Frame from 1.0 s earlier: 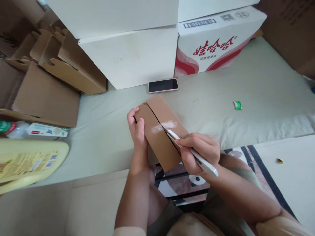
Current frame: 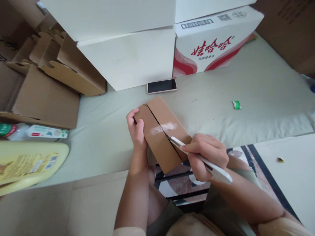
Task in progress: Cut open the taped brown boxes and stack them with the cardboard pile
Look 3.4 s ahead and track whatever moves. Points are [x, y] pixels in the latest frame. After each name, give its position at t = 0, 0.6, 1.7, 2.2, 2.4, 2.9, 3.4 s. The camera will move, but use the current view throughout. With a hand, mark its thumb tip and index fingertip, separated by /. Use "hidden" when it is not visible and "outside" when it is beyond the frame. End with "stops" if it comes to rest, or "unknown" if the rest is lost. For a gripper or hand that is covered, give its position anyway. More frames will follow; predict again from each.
small taped brown cardboard box: [162, 134] [165, 134] [156, 132] [158, 132] [162, 129] [171, 119] [163, 111]
white utility knife: [199, 158] hidden [192, 114] [193, 112] [193, 112] hidden hidden
left hand: [141, 118]/[137, 111] [139, 118]/[135, 111] [128, 119]/[124, 112] [128, 112]/[128, 113] [140, 115]/[137, 115] [140, 117]/[144, 117] [136, 117]/[131, 121]

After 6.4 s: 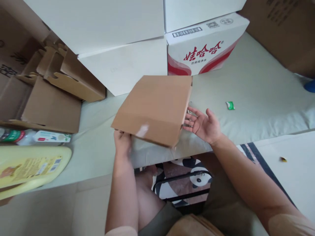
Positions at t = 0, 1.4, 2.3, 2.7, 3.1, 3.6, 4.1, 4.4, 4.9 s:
small taped brown cardboard box: [155, 109] [305, 53] hidden hidden hidden hidden hidden hidden hidden
small taped brown cardboard box: [76, 75] [76, 75] [76, 75] [76, 75] [81, 92] [153, 127] [161, 119] [166, 117] [164, 121]
left hand: [133, 124]/[133, 123] [144, 125]/[141, 118] [122, 134]/[123, 127] [109, 136]/[109, 133] [77, 147]/[82, 142] [94, 144]/[112, 131] [125, 122]/[124, 115] [135, 121]/[128, 112] [132, 121]/[139, 114]
right hand: [204, 108]/[189, 110] [286, 88]/[293, 90] [155, 105]/[152, 100] [79, 97]/[75, 90] [79, 103]/[84, 107] [170, 129]/[168, 125] [185, 132]/[177, 119] [183, 122]/[196, 100] [187, 121]/[181, 122]

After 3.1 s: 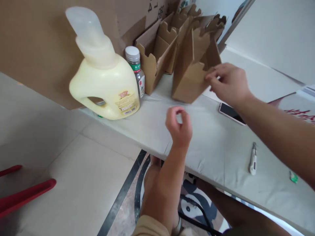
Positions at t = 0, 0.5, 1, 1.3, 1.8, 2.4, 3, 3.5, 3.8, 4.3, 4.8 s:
small taped brown cardboard box: [195, 67] [249, 144] [253, 141] [251, 142] [245, 143] [240, 141] [245, 144] [230, 126] [235, 129] [242, 135] [224, 141]
left hand: [181, 111]/[183, 109] [239, 128]/[235, 124] [247, 125]/[235, 116] [247, 129]/[239, 116] [237, 125]/[242, 124] [223, 114]/[221, 114] [252, 130]/[250, 130] [222, 113]/[220, 111] unknown
right hand: [212, 79]/[207, 84] [282, 162]/[274, 155] outside/[293, 158] [289, 163]/outside [293, 166]/[283, 161] [295, 165]/[288, 164] [298, 173]/[282, 158] [276, 163]/[273, 145] [289, 178]/[306, 154] [298, 169]/[289, 156] [279, 171]/[260, 161]

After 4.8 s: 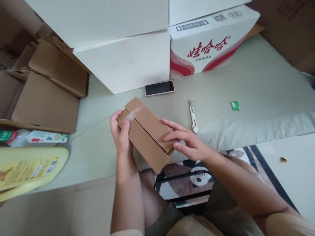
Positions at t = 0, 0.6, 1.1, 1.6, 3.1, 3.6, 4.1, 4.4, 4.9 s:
small taped brown cardboard box: [147, 134] [161, 138] [170, 134] [178, 134] [178, 133] [169, 128] [150, 95] [161, 95] [156, 116]
white utility knife: [193, 117] [186, 109] [222, 103] hidden [206, 138] [219, 107] [194, 113] stops
left hand: [128, 120]/[121, 112] [139, 122]/[134, 114] [146, 120]/[142, 112] [156, 121]/[151, 113] [157, 120]/[149, 111] [139, 123]/[136, 117] [112, 119]/[119, 116] [120, 117]/[129, 115] [117, 119]/[120, 127]
right hand: [171, 144]/[162, 141] [187, 120]/[184, 108] [254, 126]/[224, 86] unknown

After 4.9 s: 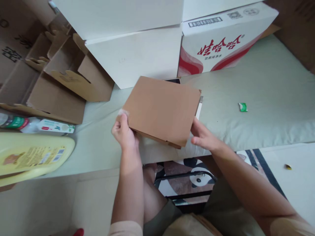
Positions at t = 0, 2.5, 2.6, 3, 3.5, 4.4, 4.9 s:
small taped brown cardboard box: [162, 111] outside hidden hidden hidden hidden hidden
small taped brown cardboard box: [81, 72] [81, 72] [81, 72] [81, 72] [81, 72] [137, 138] [165, 124]
left hand: [124, 112]/[126, 121] [111, 118]/[124, 119] [111, 118]/[124, 119] [103, 122]/[115, 124] [81, 133]/[85, 137] [66, 142]/[83, 124] [120, 115]/[138, 125]
right hand: [191, 140]/[177, 112] outside unknown

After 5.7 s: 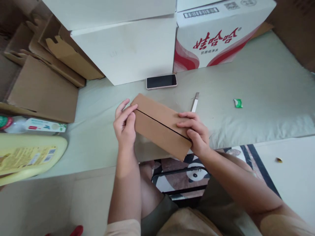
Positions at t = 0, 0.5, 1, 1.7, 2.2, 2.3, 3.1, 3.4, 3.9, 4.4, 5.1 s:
small taped brown cardboard box: [161, 127] [147, 124] [146, 101] [164, 104] [165, 108] [164, 108] [154, 118] stops
left hand: [133, 112]/[135, 107] [109, 113]/[114, 107] [123, 108]/[128, 108] [140, 111]/[149, 117] unknown
right hand: [187, 129]/[176, 129] [183, 122]/[181, 105] [181, 135]/[179, 108] [182, 130]/[176, 111] [184, 126]/[174, 113] [183, 127]/[173, 114] [177, 134]/[163, 124] [177, 135]/[163, 124] stops

